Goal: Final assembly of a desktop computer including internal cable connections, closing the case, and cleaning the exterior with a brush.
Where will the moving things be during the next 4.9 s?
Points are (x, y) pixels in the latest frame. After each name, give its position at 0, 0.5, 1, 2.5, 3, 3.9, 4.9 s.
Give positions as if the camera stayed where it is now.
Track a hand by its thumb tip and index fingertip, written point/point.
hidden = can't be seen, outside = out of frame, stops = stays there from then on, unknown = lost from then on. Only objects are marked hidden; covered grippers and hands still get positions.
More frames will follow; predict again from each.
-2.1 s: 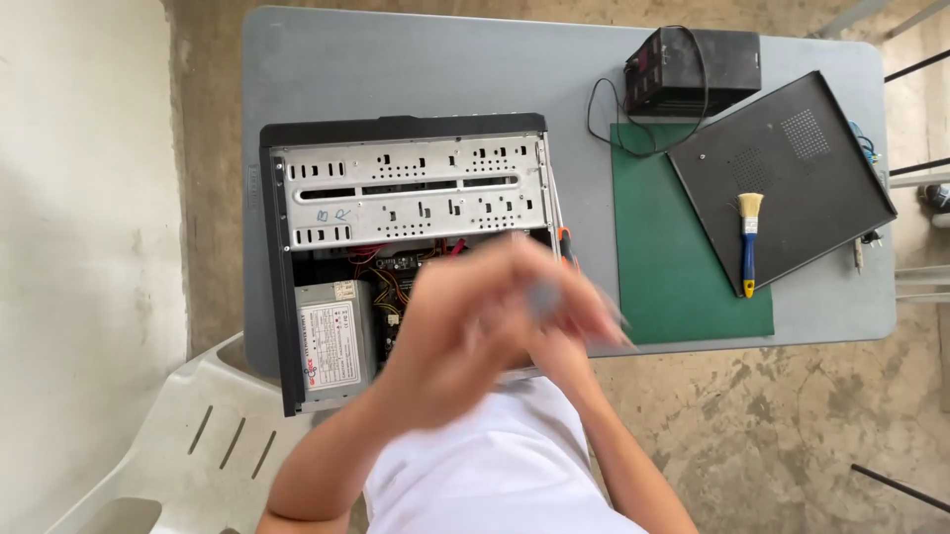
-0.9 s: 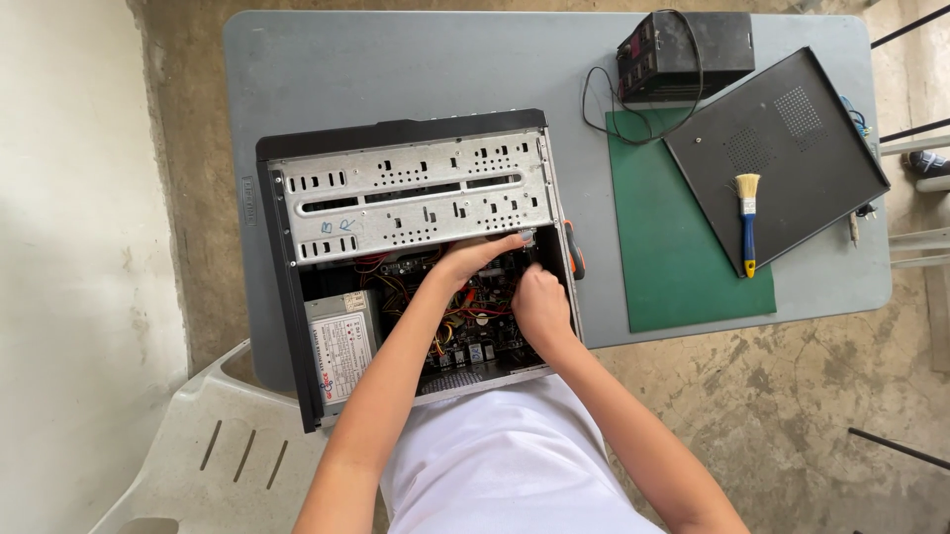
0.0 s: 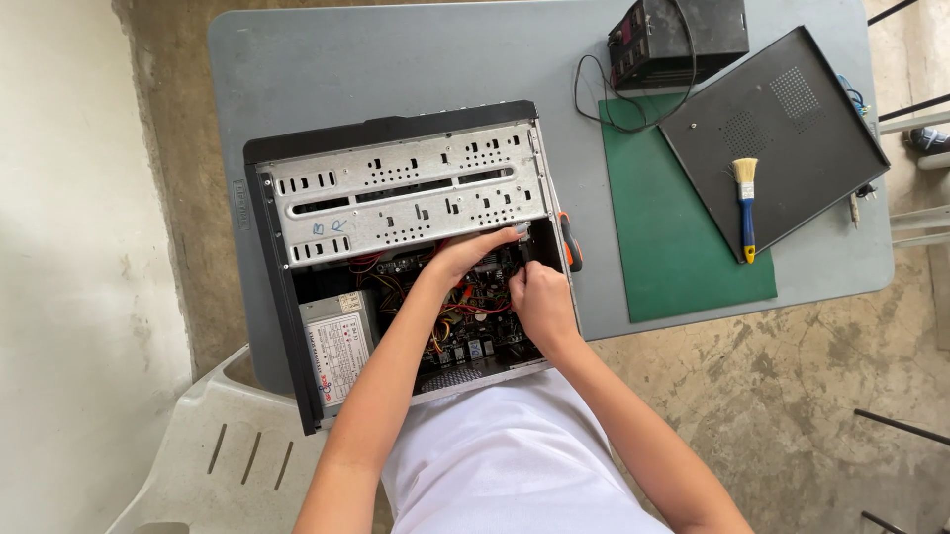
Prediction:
left hand: (542, 220)/(506, 228) (539, 222)/(502, 227) (543, 218)/(502, 222) (525, 220)/(510, 237) (528, 262)/(521, 257) (541, 217)/(521, 222) (537, 207)/(532, 216)
right hand: (523, 269)/(526, 278) (533, 277)/(533, 288) (525, 270)/(528, 282) (519, 275)/(516, 265) (511, 270)/(503, 270) (525, 260)/(528, 260) (521, 250)/(524, 258)

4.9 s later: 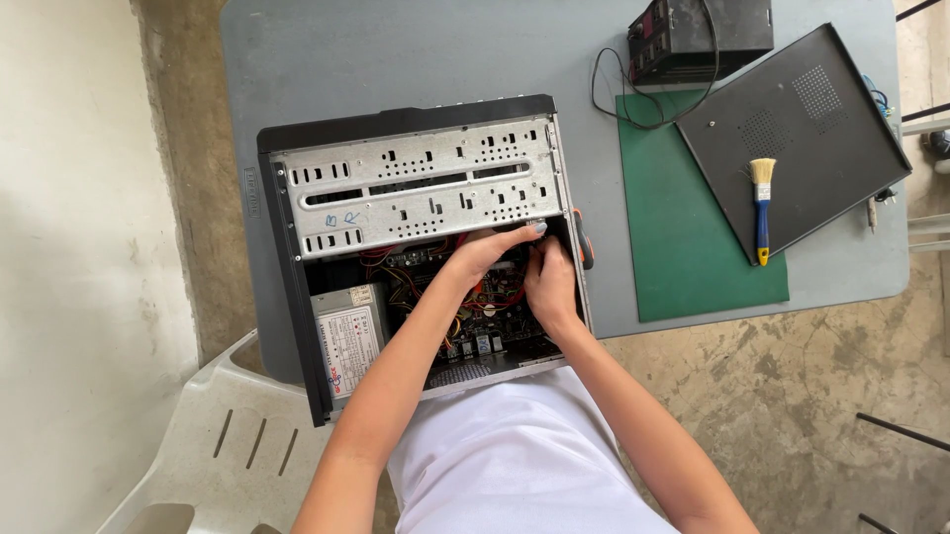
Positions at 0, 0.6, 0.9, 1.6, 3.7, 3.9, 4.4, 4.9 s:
black desktop computer case: (425, 255) (425, 255) (425, 255) (425, 255) (421, 251) (424, 254) (444, 256) (450, 246)
blue and yellow paintbrush: (763, 211) (763, 211) (763, 211) (763, 211) (763, 211) (763, 211) (745, 226) (588, 177)
left hand: (551, 207)/(544, 215) (555, 212)/(534, 218) (553, 211)/(535, 218) (377, 265)/(360, 238) (306, 294)/(285, 284) (306, 295)/(285, 285) (318, 295)/(293, 281) (328, 291)/(296, 264)
right hand: (531, 248)/(533, 257) (531, 253)/(534, 258) (529, 250)/(531, 256) (574, 301)/(594, 281) outside (776, 197)/(814, 179) (737, 248)/(753, 250) (621, 150)/(633, 154)

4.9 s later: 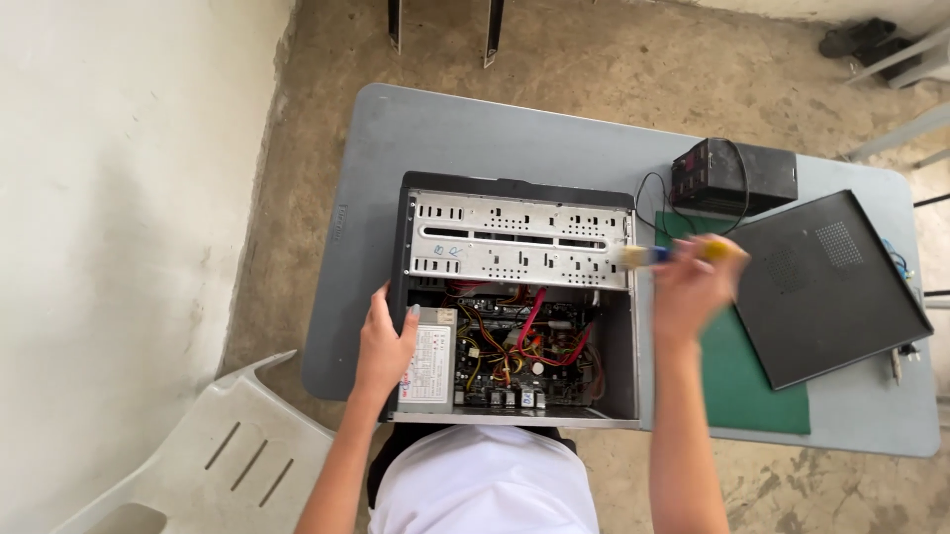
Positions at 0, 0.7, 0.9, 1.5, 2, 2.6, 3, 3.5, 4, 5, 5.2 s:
black desktop computer case: (515, 301) (501, 301) (506, 306) (509, 303) (512, 267) (532, 232) (533, 251) (534, 271) (530, 297) (540, 308) (543, 311)
blue and yellow paintbrush: (663, 255) (577, 234) (617, 252) (637, 312) (650, 294) (657, 321) (655, 351) (648, 378) (636, 399) (847, 460) (785, 454)
left hand: (414, 310)/(391, 283) (408, 307)/(386, 286) (413, 305)/(389, 284) (408, 293)/(389, 251) (400, 274)/(392, 221) (385, 281)/(377, 243) (382, 314)/(367, 284) (377, 346)/(364, 330) (392, 351)/(393, 349) (411, 386)/(379, 343) (381, 407)/(323, 360)
right hand: (692, 241)/(700, 247) (603, 225)/(604, 228) (626, 241)/(626, 243) (620, 314)/(621, 314) (637, 290)/(637, 294) (649, 312)/(646, 315) (639, 341)/(645, 337) (632, 368)/(626, 368) (626, 386)/(617, 390) (946, 486)/(930, 471) (878, 454)/(870, 455)

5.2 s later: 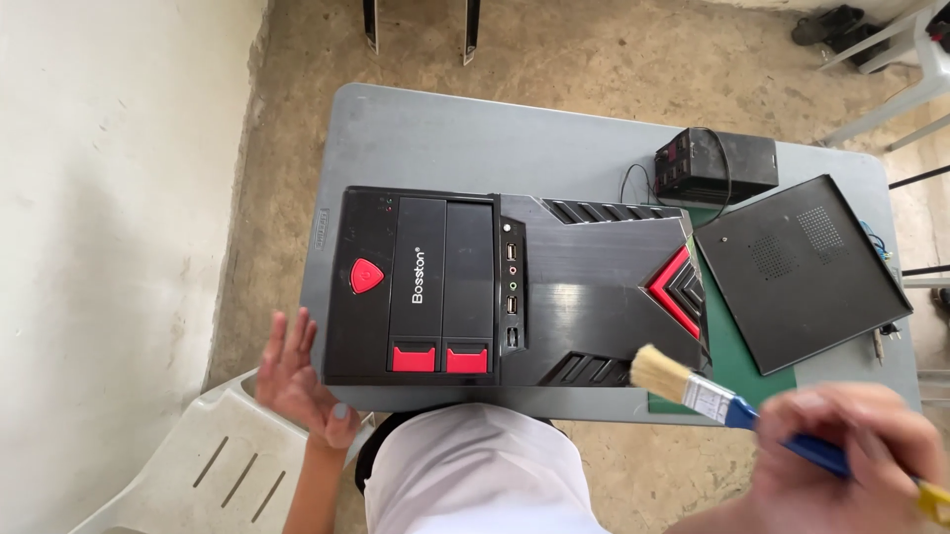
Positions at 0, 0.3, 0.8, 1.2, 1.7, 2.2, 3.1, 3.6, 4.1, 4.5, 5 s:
blue and yellow paintbrush: (757, 421) (755, 377) (576, 290) (581, 266) (550, 203) (531, 251) (539, 256) (556, 259) (551, 251) (561, 288) (566, 229)
left hand: (345, 397)/(281, 350) (355, 361)/(371, 330) (343, 350)/(380, 350) stops
right hand: (857, 419)/(849, 420) (688, 336)/(681, 348) (518, 314)/(543, 314) (524, 282)/(545, 290) (502, 207)/(539, 216) (489, 288)/(519, 286) (481, 294)/(508, 285) (480, 290)/(527, 292) (484, 284)/(523, 270) (490, 349)/(537, 335) (489, 257)/(532, 261)

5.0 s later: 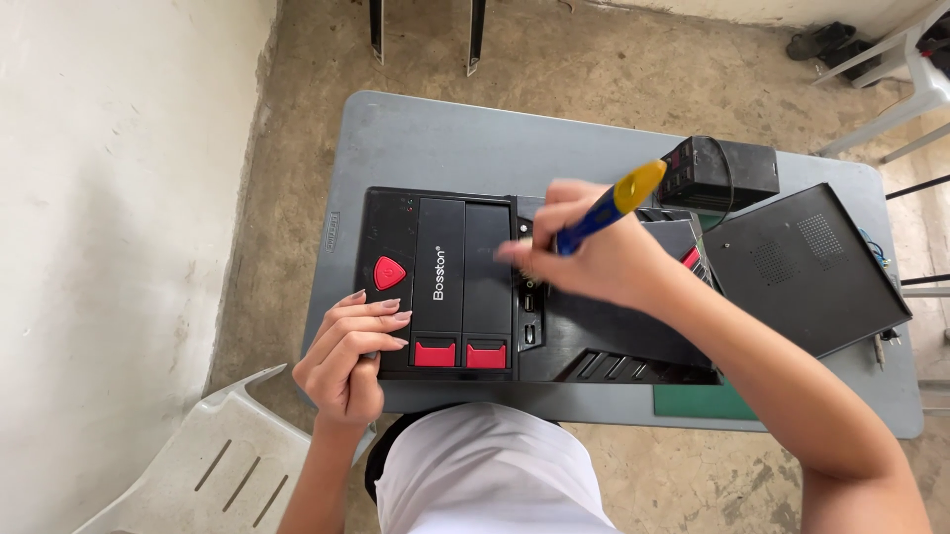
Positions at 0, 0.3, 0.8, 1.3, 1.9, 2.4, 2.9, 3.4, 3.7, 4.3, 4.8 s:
blue and yellow paintbrush: (582, 230) (601, 293) (600, 309) (617, 288) (621, 286) (623, 296) (641, 275) (617, 287) (622, 282) (625, 298) (625, 300)
right hand: (506, 257)/(549, 261) (520, 371)/(550, 353) (538, 334)/(549, 328) (535, 313)/(546, 309) (545, 309)/(545, 309) (540, 306)/(546, 303) (539, 294)/(544, 289) (542, 288)/(544, 286) (543, 303)/(545, 301) (545, 301)/(546, 303) (546, 310)/(548, 317)

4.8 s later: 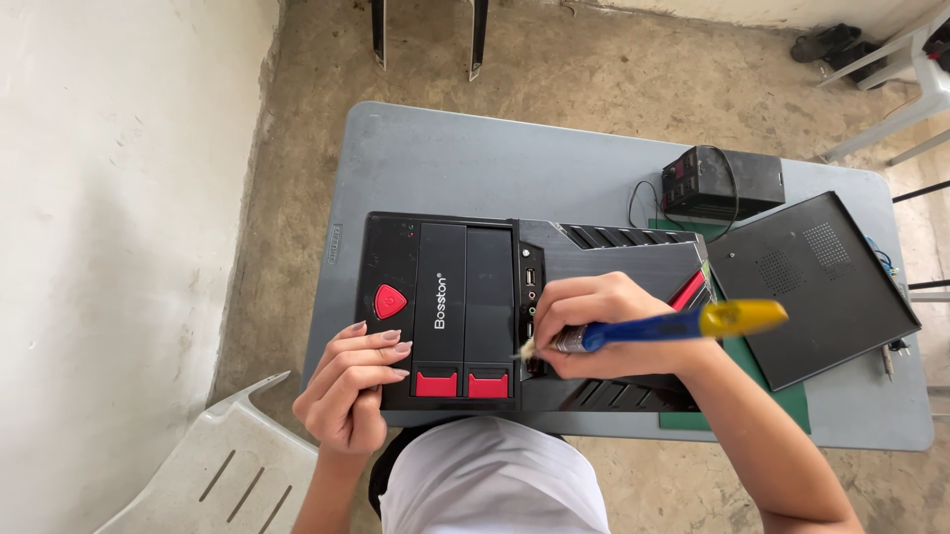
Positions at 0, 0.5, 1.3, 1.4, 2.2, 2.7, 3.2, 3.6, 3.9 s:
blue and yellow paintbrush: (626, 332) (624, 331) (623, 311) (620, 323) (624, 328) (626, 332) (653, 314) (629, 317) (644, 300)
right hand: (547, 341)/(548, 349) (551, 361)/(552, 365) (536, 315)/(545, 320) (534, 306)/(543, 308) (540, 314)/(542, 316) (538, 331)/(541, 335) (540, 328)/(551, 330) (540, 317)/(544, 316) (538, 301)/(548, 302)

